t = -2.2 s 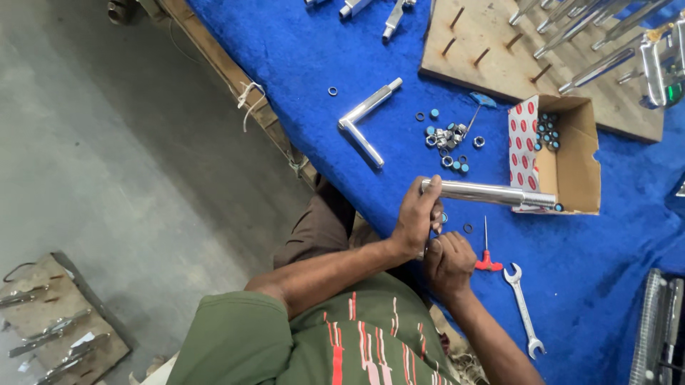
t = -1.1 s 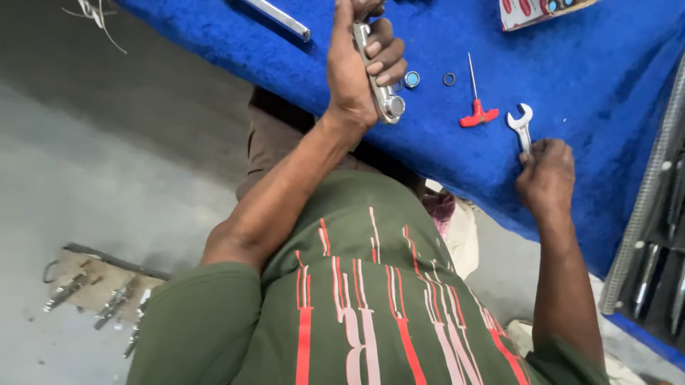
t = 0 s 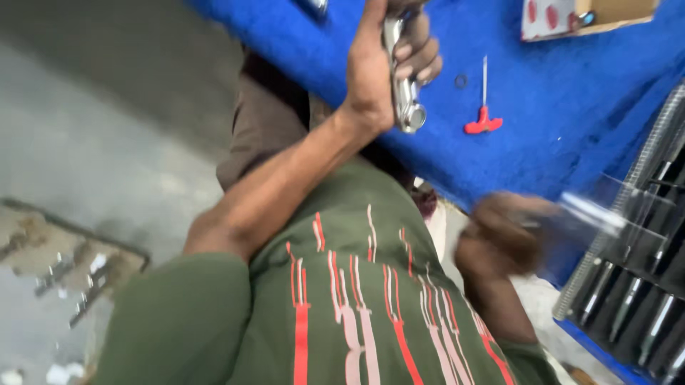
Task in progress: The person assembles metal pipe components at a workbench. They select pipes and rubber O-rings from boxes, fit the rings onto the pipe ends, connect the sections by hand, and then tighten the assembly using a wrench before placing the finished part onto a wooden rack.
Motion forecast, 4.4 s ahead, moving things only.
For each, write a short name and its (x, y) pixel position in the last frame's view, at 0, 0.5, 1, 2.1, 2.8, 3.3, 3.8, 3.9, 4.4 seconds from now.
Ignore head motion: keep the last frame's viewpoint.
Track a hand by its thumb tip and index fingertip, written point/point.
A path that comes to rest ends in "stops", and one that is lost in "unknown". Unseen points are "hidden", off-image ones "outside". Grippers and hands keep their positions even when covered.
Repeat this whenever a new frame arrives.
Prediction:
chrome L-shaped spout pipe: (400, 66) (390, 64) (396, 79) (427, 92) (393, 49) (413, 92) (406, 73) (418, 63) (408, 83)
silver open-ended wrench: (541, 221) (485, 168) (478, 176) (454, 172) (534, 171) (472, 153) (421, 170) (415, 162) (470, 162)
left hand: outside/(417, 18) outside/(396, 20) (405, 11)/(421, 42) (431, 43)/(448, 82) outside/(396, 21) (430, 25)/(434, 58) (396, 21)/(402, 52) (407, 15)/(410, 61) (418, 16)/(417, 45)
right hand: (476, 208)/(486, 178) (473, 168)/(470, 151) (467, 164)/(461, 175) (439, 169)/(445, 182) (523, 161)/(487, 182) (455, 149)/(460, 154) (424, 138)/(399, 162) (425, 133)/(400, 152) (459, 154)/(461, 172)

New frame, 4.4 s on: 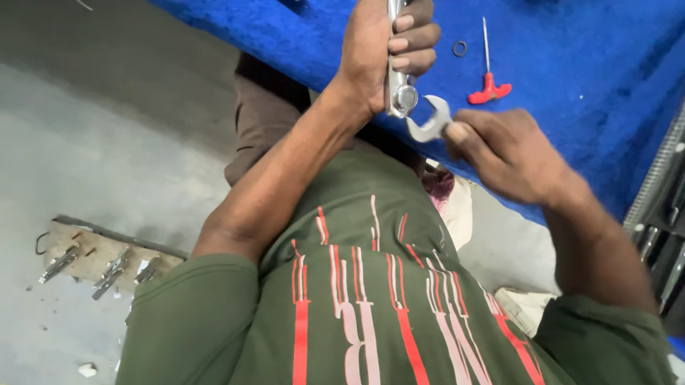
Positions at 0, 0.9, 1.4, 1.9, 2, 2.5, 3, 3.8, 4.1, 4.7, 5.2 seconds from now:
chrome L-shaped spout pipe: (396, 53) outside (387, 50) (387, 56) (386, 53) (375, 15) (389, 63) (414, 86) (409, 76) outside outside
silver open-ended wrench: (458, 133) (394, 141) (454, 124) (442, 116) (434, 124) (389, 147) (447, 142) (443, 151) (432, 152) (471, 115) (558, 130)
left hand: outside/(400, 10) outside/(407, 20) outside/(382, 3) outside/(393, 9) outside/(383, 10) outside/(377, 16) outside/(404, 14) (424, 27)/(435, 59) (412, 9)/(410, 38) outside outside
right hand: (455, 124)/(462, 144) (422, 92)/(399, 118) (449, 121)/(457, 145) (430, 113)/(447, 141) (427, 113)/(434, 149) (409, 99)/(386, 133) (443, 132)/(452, 148) (435, 143)/(444, 160) (440, 136)/(432, 174) (474, 106)/(466, 141) (562, 103)/(583, 79)

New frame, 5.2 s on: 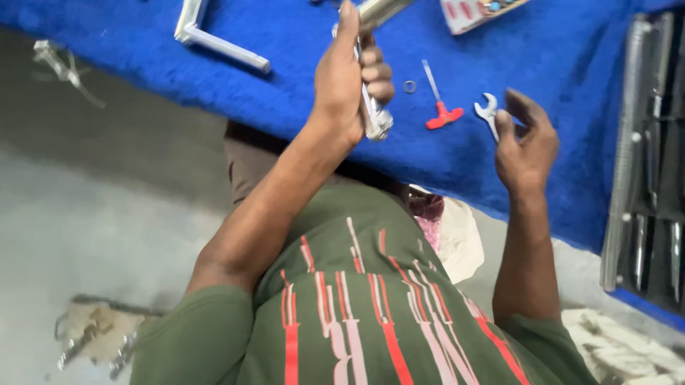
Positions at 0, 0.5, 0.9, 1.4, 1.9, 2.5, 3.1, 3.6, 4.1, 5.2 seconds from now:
chrome L-shaped spout pipe: (364, 37) (478, 129) (649, 11) outside outside outside stops
chrome L-shaped spout pipe: hidden hidden hidden hidden hidden hidden hidden hidden outside (439, 130)
left hand: (344, 11)/(368, 38) (408, 73)/(455, 116) (320, 56)/(324, 54) (337, 79)/(333, 80) (340, 83)/(335, 83) (343, 79)/(336, 81) (343, 78)/(335, 81) (346, 80)/(339, 83) (346, 82)/(339, 84) (408, 137)/(410, 107)
right hand: (498, 114)/(511, 93) (514, 139)/(538, 111) outside outside outside outside outside outside outside (436, 145)/(443, 115)

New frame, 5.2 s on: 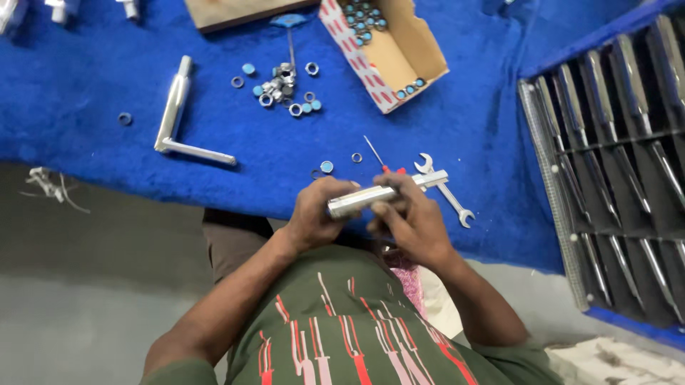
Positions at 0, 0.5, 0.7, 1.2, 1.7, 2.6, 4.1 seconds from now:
chrome L-shaped spout pipe: (377, 194) (260, 156) (262, 156) (259, 136) (274, 165) (299, 181) (299, 189)
chrome aerator cap with blue insert: hidden hidden hidden (398, 25) (328, 197) (317, 212) (316, 213)
left hand: (354, 203)/(349, 179) (233, 155)/(266, 155) (234, 157)/(270, 153) (232, 149)/(260, 150) (244, 133)/(276, 137) (283, 144)/(301, 155) (285, 148)/(300, 160)
right hand: (377, 206)/(379, 181) (393, 34)/(392, 36) (372, 33)/(377, 32) (401, 29)/(405, 18) (334, 200)/(328, 183) (324, 212)/(318, 207) (316, 215)/(321, 208)

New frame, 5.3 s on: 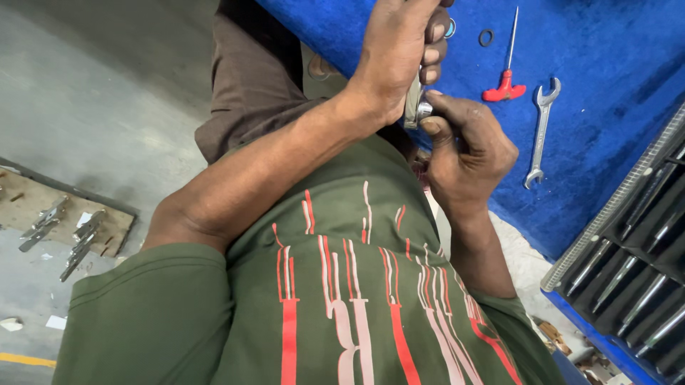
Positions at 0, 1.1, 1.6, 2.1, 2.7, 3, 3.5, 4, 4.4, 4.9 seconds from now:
chrome L-shaped spout pipe: (417, 64) outside outside outside outside outside outside outside (520, 69) outside
chrome aerator cap with blue insert: (425, 109) (424, 105) (422, 113) (428, 112) (421, 114) (418, 113) (405, 112) (397, 108) (391, 106) (441, 77)
left hand: outside/(447, 8) outside outside/(428, 5) outside/(427, 7) outside/(436, 11) outside/(439, 10) outside/(432, 12) outside/(443, 10) (477, 58)/(468, 47) outside
right hand: (426, 113)/(436, 97) (431, 112)/(439, 92) (439, 126)/(435, 106) (443, 126)/(437, 114) (429, 111)/(434, 99) (423, 122)/(431, 105) (412, 106)/(417, 120) (419, 84)/(415, 92) (416, 87)/(403, 93) (526, 149)/(539, 151)

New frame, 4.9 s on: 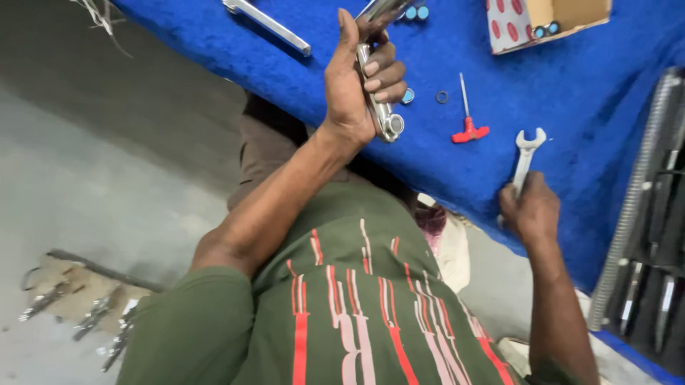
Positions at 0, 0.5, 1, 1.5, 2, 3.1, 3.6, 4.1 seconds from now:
silver open-ended wrench: (519, 176) (592, 238) (440, 174) (420, 215) (423, 247) (406, 174) (457, 130) (420, 128)
chrome L-shaped spout pipe: (366, 45) (380, 61) (355, 80) (325, 81) (350, 131) (394, 48) (378, 67) (372, 75)
chrome aerator cap with blue insert: (396, 125) (412, 120) (394, 150) (374, 132) (377, 177) hidden (401, 107) (390, 112)
left hand: (333, 15)/(381, 28) (355, 16)/(401, 51) (329, 50)/(379, 65) (290, 45)/(329, 68) (322, 75)/(355, 103) (368, 31)/(399, 53) (366, 3)/(383, 24) (361, 19)/(375, 38)
right hand: (511, 181)/(524, 181) (492, 207)/(514, 174) (455, 206)/(456, 180) (426, 204)/(425, 183) (425, 223)/(419, 222) (416, 143)/(394, 159) (458, 131)/(454, 153) (416, 131)/(423, 158)

